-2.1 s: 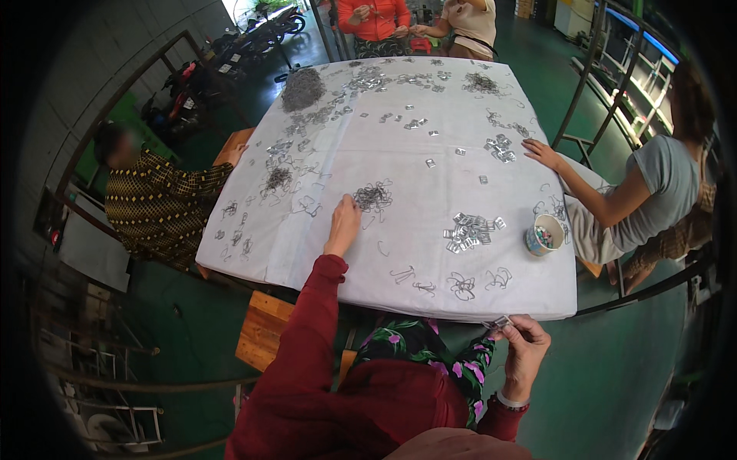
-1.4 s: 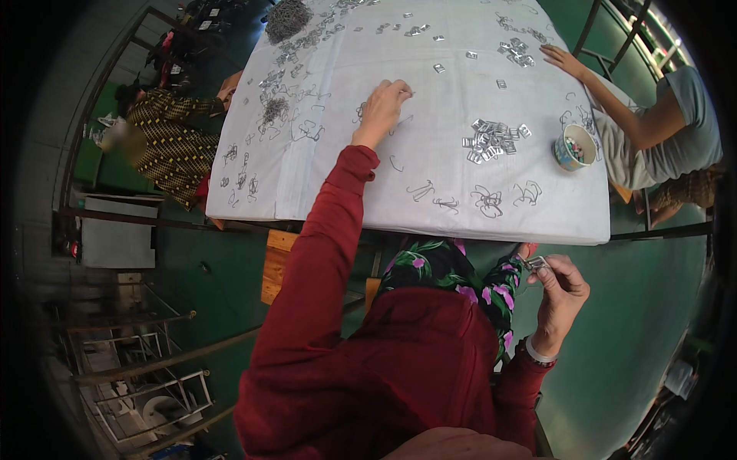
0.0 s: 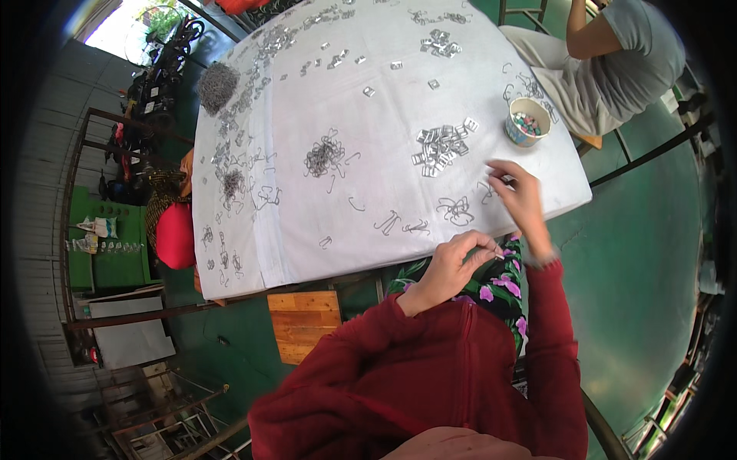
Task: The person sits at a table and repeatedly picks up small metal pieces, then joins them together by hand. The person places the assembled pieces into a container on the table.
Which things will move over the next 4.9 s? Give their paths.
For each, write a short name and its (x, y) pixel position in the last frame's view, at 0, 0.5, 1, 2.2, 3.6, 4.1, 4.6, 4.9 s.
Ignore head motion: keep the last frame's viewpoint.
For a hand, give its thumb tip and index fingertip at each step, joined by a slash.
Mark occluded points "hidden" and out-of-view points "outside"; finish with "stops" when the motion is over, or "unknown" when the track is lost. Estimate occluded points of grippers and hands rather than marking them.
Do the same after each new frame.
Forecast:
chain of linked metal buckles and hooks: (499, 253) (497, 256) (493, 243) (497, 243) (496, 249) (498, 237) (497, 236) (490, 237)
silver slotted metal buckle: hidden (480, 166) (483, 176) (483, 176) (503, 211) (494, 229) (499, 233) (498, 234)
silver slotted metal buckle: hidden hidden (494, 198) (499, 240) hidden hidden hidden hidden
left hand: (490, 251)/(493, 248) (488, 253)/(489, 250) (489, 241)/(487, 235) (484, 248)/(482, 241) (493, 244)/(488, 240) (493, 245)/(489, 241) (460, 222)/(454, 192) (348, 156)/(347, 155)
right hand: (491, 179)/(492, 166) (487, 172)/(493, 144) (501, 202)/(498, 186) (504, 247)/(508, 239) (512, 201)/(506, 187) (509, 230)/(510, 220) (514, 233)/(515, 226) (513, 230)/(515, 223)

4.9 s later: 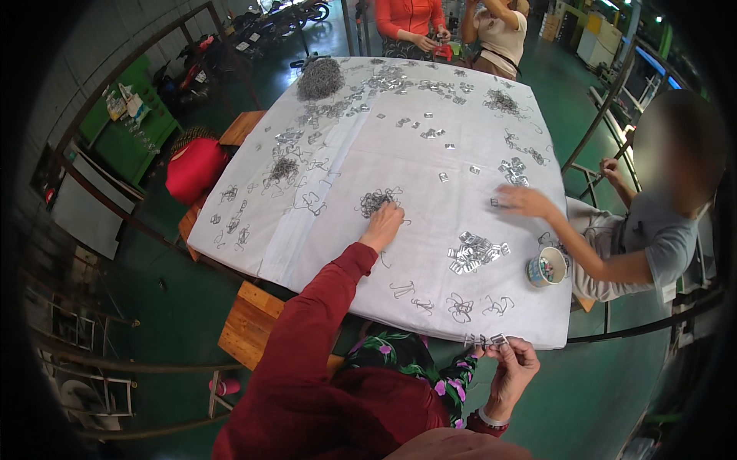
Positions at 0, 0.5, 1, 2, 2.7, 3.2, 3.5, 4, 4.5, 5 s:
chain of linked metal buckles and hooks: (485, 342) (487, 357) (497, 353) (467, 341) (495, 335) (489, 346) (488, 350) (490, 352) (494, 352) (475, 358)
silver slotted metal buckle: (497, 340) (499, 355) hidden hidden hidden hidden hidden hidden hidden hidden
silver slotted metal buckle: hidden hidden hidden (480, 254) (502, 327) (501, 345) (500, 348) (496, 350) hidden hidden
bent wire hook: (398, 206) (482, 294) (498, 349) hidden hidden hidden hidden hidden hidden hidden
left hand: (401, 217)/(400, 215) (471, 298)/(473, 294) (493, 351)/(494, 344) (465, 338)/(466, 335) (489, 338)/(489, 333) (419, 250)/(414, 247) (392, 231)/(388, 231) (484, 341)/(488, 337) (487, 349)/(489, 344) (473, 356)/(475, 353)
right hand: (505, 344)/(509, 340) (500, 361)/(501, 357) (495, 358)/(501, 355) (474, 255)/(481, 257) (506, 336)/(511, 326) (503, 351)/(510, 341) (502, 352)/(509, 344) (494, 357)/(500, 351) (500, 359)/(500, 352) (489, 251)/(495, 242)

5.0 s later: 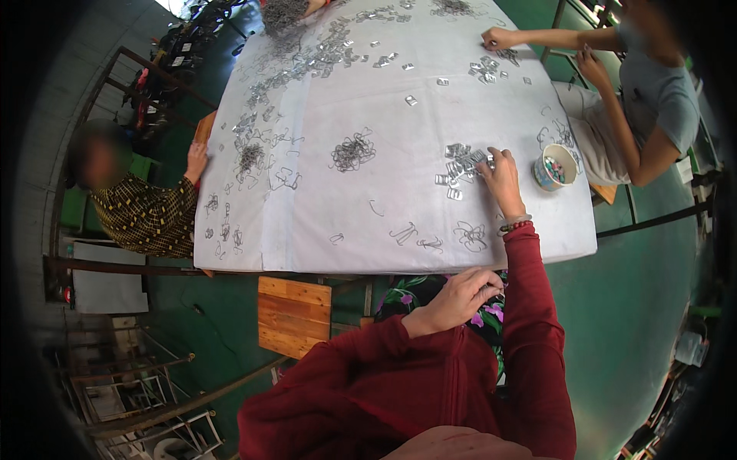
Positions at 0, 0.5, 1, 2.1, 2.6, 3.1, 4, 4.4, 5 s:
chain of linked metal buckles and hooks: (499, 292) (498, 288) (509, 271) (514, 275) (502, 280) (516, 278) (515, 286) (508, 289) (518, 277)
silver slotted metal buckle: hidden (498, 179) (513, 258) (517, 265) (516, 275) (527, 271) hidden hidden hidden
silver slotted metal buckle: hidden hidden hidden hidden hidden hidden hidden (487, 177) (522, 260)
left hand: (496, 291)/(497, 286) (497, 287)/(496, 282) (502, 272)/(500, 266) (506, 280)/(505, 273) (394, 174)/(393, 171) (380, 161)/(377, 162) (514, 282)/(515, 275) (502, 289)/(503, 283) (512, 281)/(512, 275)
right hand: (485, 165)/(488, 153) (500, 181)/(496, 165) (520, 261)/(523, 249) (524, 273)/(524, 262) (521, 278)/(523, 269) (527, 276)/(531, 263) (517, 290)/(519, 282) (495, 179)/(493, 170) (527, 265)/(529, 243)

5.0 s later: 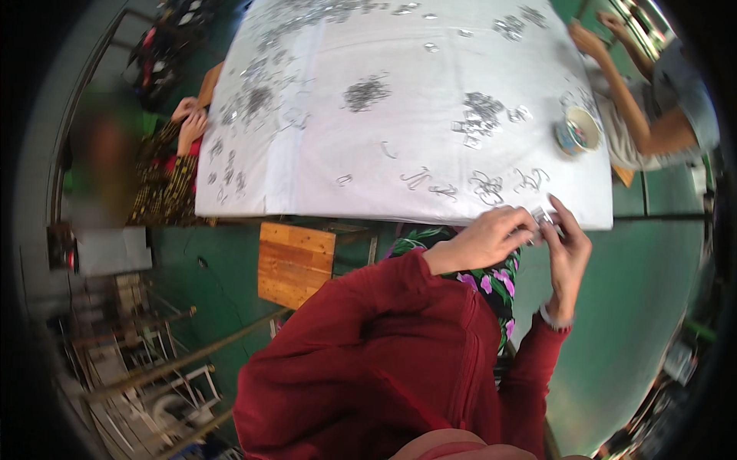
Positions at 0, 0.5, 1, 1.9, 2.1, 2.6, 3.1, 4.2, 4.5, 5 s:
chain of linked metal buckles and hooks: (534, 233) (527, 230) (525, 233) (535, 247) (530, 240) (514, 254) (543, 231) (536, 241) (542, 244) (534, 247)
silver slotted metal buckle: (539, 216) (543, 226) (537, 232) hidden hidden hidden hidden hidden hidden hidden
silver slotted metal buckle: hidden (521, 113) (521, 113) (521, 113) (521, 113) (519, 109) (553, 222) (560, 241) (561, 244) (548, 246)
left hand: (528, 237)/(528, 230) (489, 186)/(485, 165) (369, 98)/(367, 99) (531, 243)/(532, 236) (524, 234)/(525, 230) (512, 251)/(514, 247) (534, 236)/(536, 232) (346, 105)/(344, 105) (339, 106)/(337, 107) (518, 212)/(520, 204)
right hand: (544, 222)/(548, 199) (547, 233)/(552, 219) (544, 237)/(547, 226) (532, 253)/(536, 246) (550, 237)/(551, 224) (517, 107)/(524, 103) (555, 227)/(559, 213) (562, 248)/(567, 239) (565, 251)/(570, 242) (548, 254)/(554, 246)

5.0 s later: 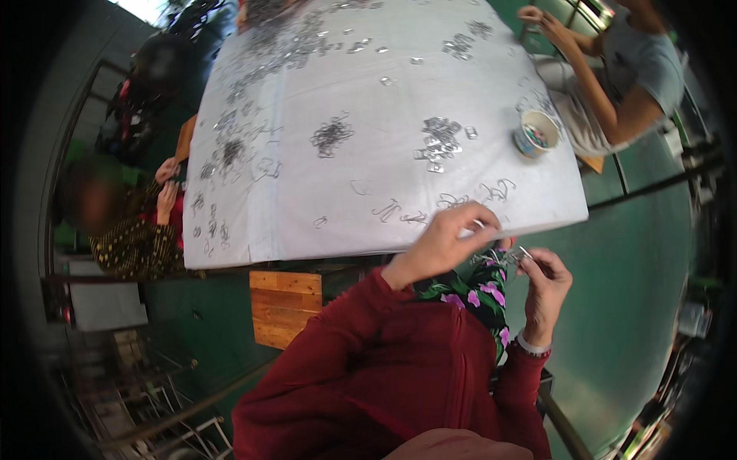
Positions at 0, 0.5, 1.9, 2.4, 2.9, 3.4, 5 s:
chain of linked metal buckles and hooks: (509, 256) (512, 257) (512, 245) (506, 242) (512, 243) (507, 259) (488, 254)
silver slotted metal buckle: hidden hidden (520, 233) (524, 235) (528, 239) (529, 252) hidden
left hand: (487, 227)/(488, 218) (508, 255)/(510, 246) (506, 254)/(507, 247) (419, 188)/(414, 173) (327, 140)/(325, 141) (334, 125)/(335, 124) (483, 247)/(483, 243)
right hand: (525, 260)/(529, 252) (512, 261)/(517, 255) (525, 241)/(527, 230) (530, 243)/(536, 233) (533, 245)/(538, 237) (533, 259)/(539, 249) (466, 173)/(461, 162)

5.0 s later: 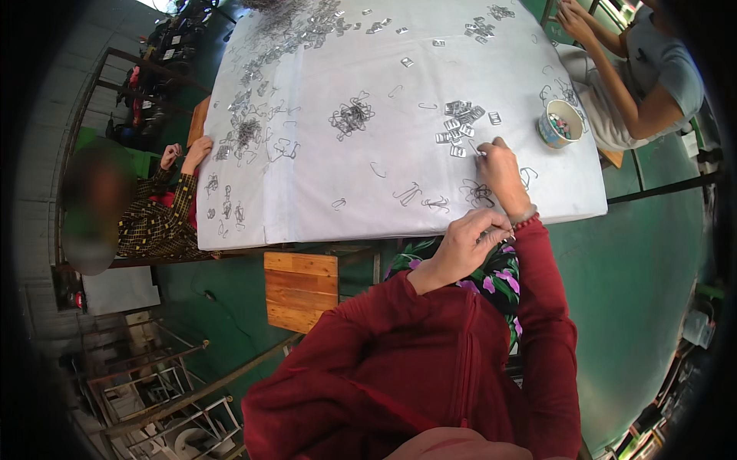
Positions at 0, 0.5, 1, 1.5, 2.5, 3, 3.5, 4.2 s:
chain of linked metal buckles and hooks: (509, 239) (530, 220) (518, 228) (513, 227) (519, 226) (522, 220) (533, 217) (515, 226)
silver slotted metal buckle: (476, 149) (538, 207) (536, 223) (527, 223) hidden hidden hidden hidden
silver slotted metal buckle: (494, 118) (494, 118) (494, 118) (494, 118) (492, 110) (534, 186) (544, 205) (540, 217)
bent wire hook: (427, 106) (427, 106) (429, 98) (489, 178) hidden hidden hidden hidden
left hand: (504, 233)/(504, 228) (525, 224)/(525, 215) (434, 104)/(434, 99) (496, 179)/(496, 177) (514, 228)/(513, 224) (519, 216)/(519, 210) (516, 217)/(515, 193) (339, 102)/(339, 102)
right hand: (488, 156)/(483, 144) (545, 218)/(548, 210) (542, 230)/(547, 222) (532, 230)/(537, 217) (496, 117)/(492, 107) (541, 190)/(538, 179) (552, 212)/(557, 201) (547, 223)/(551, 209)

